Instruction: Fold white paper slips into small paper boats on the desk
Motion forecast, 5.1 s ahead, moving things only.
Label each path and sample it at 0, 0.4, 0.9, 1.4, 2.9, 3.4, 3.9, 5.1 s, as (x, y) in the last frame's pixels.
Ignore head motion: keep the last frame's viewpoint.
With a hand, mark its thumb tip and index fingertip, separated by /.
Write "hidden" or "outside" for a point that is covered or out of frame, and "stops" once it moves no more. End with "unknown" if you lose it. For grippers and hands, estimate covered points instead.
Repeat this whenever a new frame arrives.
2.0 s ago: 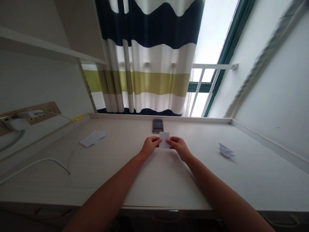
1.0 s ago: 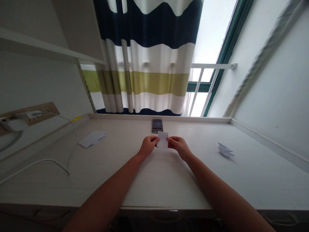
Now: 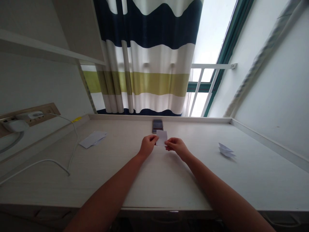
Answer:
small folded white paper slip: (161, 139) (160, 137) (164, 141) (164, 142) (165, 141) (163, 143) (163, 145) (164, 145)
left hand: (159, 137)/(159, 139) (157, 136)/(158, 138) (161, 140)/(162, 142) (162, 140)/(162, 143) (160, 139)/(163, 139) (164, 141)/(163, 142) (164, 142)/(162, 144) (164, 142)/(163, 145)
right hand: (163, 142)/(166, 144) (163, 142)/(166, 143) (167, 138)/(168, 140) (169, 137)/(169, 138) (169, 138)/(166, 138) (165, 142)/(165, 136) (165, 141)/(165, 141) (165, 140)/(165, 142)

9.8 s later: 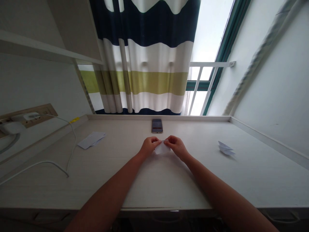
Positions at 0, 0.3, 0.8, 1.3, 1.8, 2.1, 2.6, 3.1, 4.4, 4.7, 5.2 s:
small folded white paper slip: (162, 148) (162, 148) (160, 146) (157, 145) (158, 145) (159, 141) (162, 143) (162, 143) (159, 140) (160, 140) (164, 144)
left hand: (162, 141)/(160, 145) (161, 140)/(158, 145) (160, 138)/(159, 141) (159, 137)/(158, 142) (160, 136)/(159, 141) (164, 143)/(162, 138) (164, 145)/(163, 138) (165, 144)/(164, 143) (162, 140)/(161, 140) (163, 140)/(162, 140) (167, 144)/(166, 144)

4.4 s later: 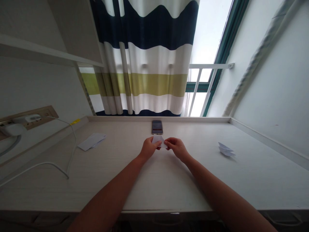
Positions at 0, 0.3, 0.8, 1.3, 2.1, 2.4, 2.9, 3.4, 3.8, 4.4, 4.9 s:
small folded white paper slip: (159, 141) (159, 141) (164, 145) (164, 147) (164, 149) (164, 149) (164, 149) (163, 149) (163, 148) (164, 149) (164, 151)
left hand: (162, 141)/(161, 141) (163, 141)/(162, 141) (167, 145)/(166, 145) (163, 142)/(164, 142) (164, 141)/(164, 144) (165, 143)/(165, 146) (164, 141)/(165, 145) (165, 144)/(164, 147) (165, 143)/(163, 146) (166, 143)/(163, 147) (166, 145)/(164, 148)

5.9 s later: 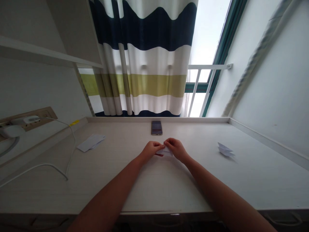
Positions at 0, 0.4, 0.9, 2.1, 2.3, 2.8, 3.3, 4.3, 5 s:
small folded white paper slip: (165, 151) (164, 151) (165, 148) (164, 151) (161, 147) (160, 145) (161, 146) (161, 147) (159, 146)
left hand: (167, 146)/(166, 149) (166, 145)/(166, 148) (166, 144)/(165, 148) (166, 147)/(165, 150) (164, 143)/(163, 146) (161, 141)/(161, 141) stops
right hand: (164, 142)/(165, 145) (164, 142)/(164, 146) (166, 140)/(166, 144) (163, 143)/(162, 146) (164, 143)/(162, 141) (162, 147)/(161, 143) stops

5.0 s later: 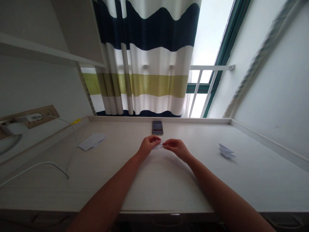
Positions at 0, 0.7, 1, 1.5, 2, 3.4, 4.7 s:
right hand: (164, 148)/(164, 145) (165, 142)/(166, 142) (165, 142)/(167, 142) (166, 142)/(167, 141) (165, 143)/(165, 140) (167, 141)/(168, 139) (167, 142)/(165, 139)

